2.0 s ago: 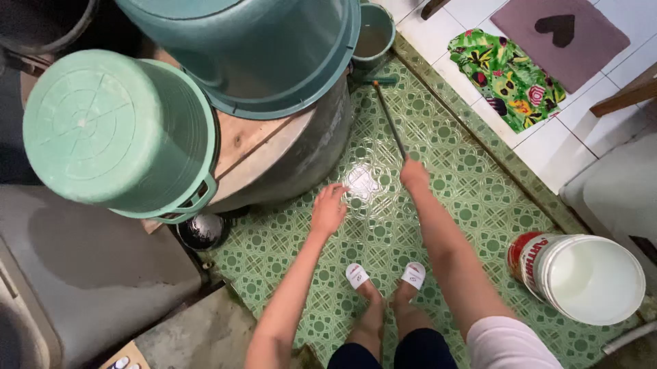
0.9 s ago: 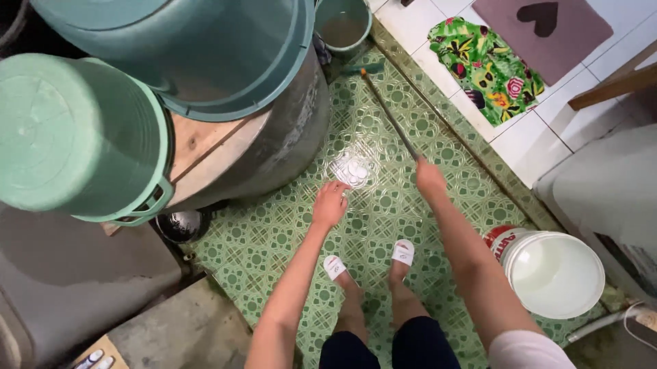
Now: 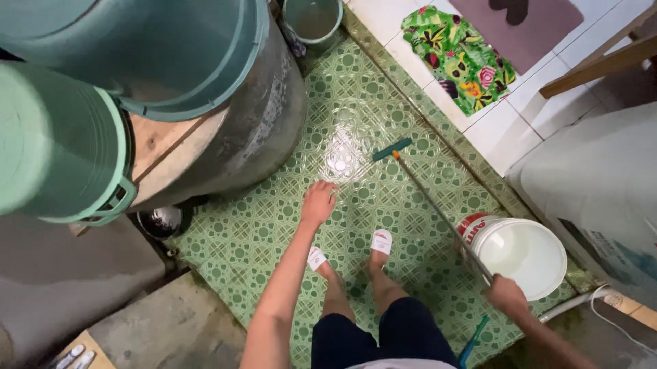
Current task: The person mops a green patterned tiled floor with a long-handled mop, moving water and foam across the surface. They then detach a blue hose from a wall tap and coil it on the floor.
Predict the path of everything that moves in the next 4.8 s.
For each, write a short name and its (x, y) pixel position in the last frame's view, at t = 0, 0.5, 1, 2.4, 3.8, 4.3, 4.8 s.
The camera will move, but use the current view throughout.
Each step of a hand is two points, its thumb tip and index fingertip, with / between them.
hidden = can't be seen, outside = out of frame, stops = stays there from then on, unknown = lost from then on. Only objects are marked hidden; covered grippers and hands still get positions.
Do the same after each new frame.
long-handled mop with green head and orange grip: (443, 216) (368, 131) (334, 126) (326, 174) (300, 205) (349, 107) (333, 224)
left hand: (333, 196)/(336, 187) (341, 199)/(342, 192) (327, 175)/(345, 175) (310, 232)/(316, 232) (298, 274)/(306, 276) (354, 163)/(361, 168) (320, 304)/(327, 307)
right hand: (484, 282)/(493, 278) (393, 171)/(395, 161) (339, 155)/(349, 145) (328, 208)/(333, 207) (292, 257)/(297, 253) (351, 147)/(360, 146) (339, 262)/(343, 262)

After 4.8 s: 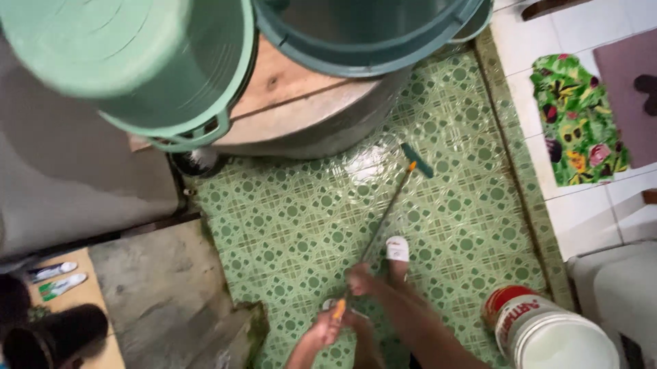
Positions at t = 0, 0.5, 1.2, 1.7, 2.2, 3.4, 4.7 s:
long-handled mop with green head and orange grip: (381, 225) (356, 232) (321, 292) (329, 254) (305, 268) (294, 267) (322, 329)
left hand: (339, 296)/(345, 303) (330, 302)/(335, 315) outside (312, 330)/(319, 336) (280, 337)/(287, 341) (283, 338)/(293, 332) outside
right hand: (368, 264)/(372, 266) (336, 268)/(338, 267) (308, 335)/(309, 331) (322, 293)/(332, 295) (310, 310)/(313, 307) (306, 302)/(309, 297) (356, 360)/(353, 354)

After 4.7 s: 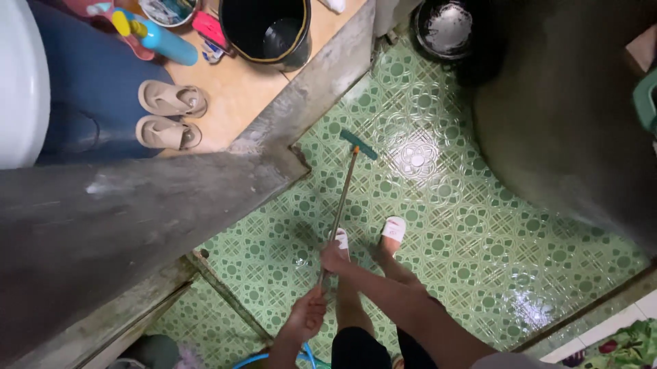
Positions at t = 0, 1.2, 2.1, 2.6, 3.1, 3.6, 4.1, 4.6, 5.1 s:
long-handled mop with green head and orange grip: (338, 216) (342, 235) (376, 235) (417, 165) (340, 256) (408, 240) (404, 257) (312, 289) (418, 188)
left hand: (317, 279)/(318, 287) (334, 306)/(338, 313) (396, 307)/(405, 314) (407, 224)/(409, 234) (323, 331)/(324, 340) (384, 306)/(384, 317) (364, 324)/(366, 332) outside (379, 239)/(384, 247)
right hand: (325, 258)/(327, 252) (335, 267)/(338, 265) (379, 265)/(389, 254) (403, 193)/(413, 189) (331, 294)/(332, 292) (387, 264)/(393, 263) (368, 290)/(371, 282) (292, 321)/(293, 318) (381, 215)/(386, 213)

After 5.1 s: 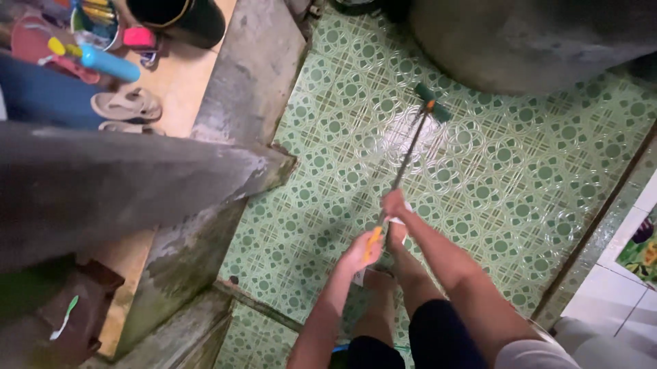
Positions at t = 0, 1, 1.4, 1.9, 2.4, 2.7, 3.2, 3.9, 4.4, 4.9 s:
long-handled mop with green head and orange grip: (403, 167) (336, 232) (413, 169) (371, 189) (303, 236) (366, 197) (481, 143) (351, 228) (400, 191) (528, 149)
left hand: (375, 231)/(382, 237) (323, 295)/(324, 298) (383, 220)/(386, 228) (326, 257)/(331, 262) (262, 291)/(268, 298) (328, 248)/(334, 254) (450, 188)/(460, 190) (292, 271)/(300, 275) (342, 228)/(350, 234) (490, 192)/(495, 203)
right hand: (384, 208)/(388, 204) (330, 270)/(334, 268) (388, 209)/(391, 204) (344, 249)/(349, 237) (283, 269)/(287, 273) (336, 218)/(339, 225) (450, 164)/(455, 170) (323, 250)/(333, 246) (360, 201)/(370, 204) (499, 164)/(498, 167)

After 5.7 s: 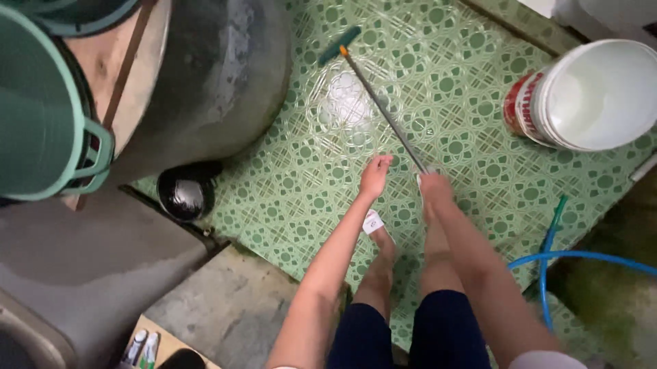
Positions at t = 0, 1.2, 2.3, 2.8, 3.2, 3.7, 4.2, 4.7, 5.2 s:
long-handled mop with green head and orange grip: (386, 115) (401, 92) (404, 80) (457, 186) (434, 241) (451, 143) (466, 275) (419, 149) (453, 247)
left hand: (386, 158)/(390, 156) (350, 179)/(354, 175) (357, 157)/(362, 155) (353, 157)/(357, 156) (353, 154)/(358, 154) (353, 160)/(357, 159) (348, 170)/(352, 168) (355, 194)/(358, 189) (333, 220)/(336, 216)
right hand: (421, 174)/(424, 177) (431, 156)/(429, 136) (419, 132)/(418, 126) (459, 258)/(466, 238) (432, 318)/(440, 301) (438, 210)/(446, 195) (478, 358)/(484, 335) (442, 214)/(441, 197) (495, 333)/(489, 305)

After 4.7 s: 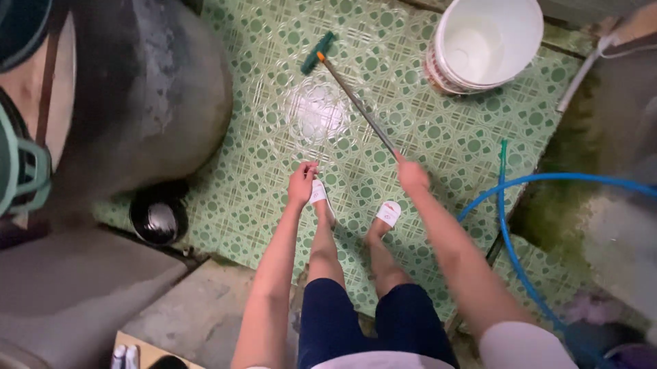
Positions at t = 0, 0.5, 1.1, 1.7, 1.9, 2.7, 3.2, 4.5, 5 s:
long-handled mop with green head and orange grip: (363, 112) (423, 194) (371, 166) (412, 210) (442, 239) (392, 217) (395, 228) (324, 227) (432, 232)
left hand: (313, 168)/(315, 164) (301, 200)/(304, 195) (292, 220)/(296, 214) (290, 241)/(294, 234) (293, 240)/(297, 233) (297, 238)/(300, 231) (296, 243)/(299, 236) (289, 262)/(284, 254) (291, 261)/(285, 254)
right hand: (402, 166)/(398, 150) (480, 262)/(469, 238) (429, 218)/(420, 201) (469, 261)/(462, 241) (506, 297)/(497, 274) (456, 265)/(443, 246) (471, 276)/(452, 255) (380, 244)/(367, 232) (494, 241)/(468, 229)

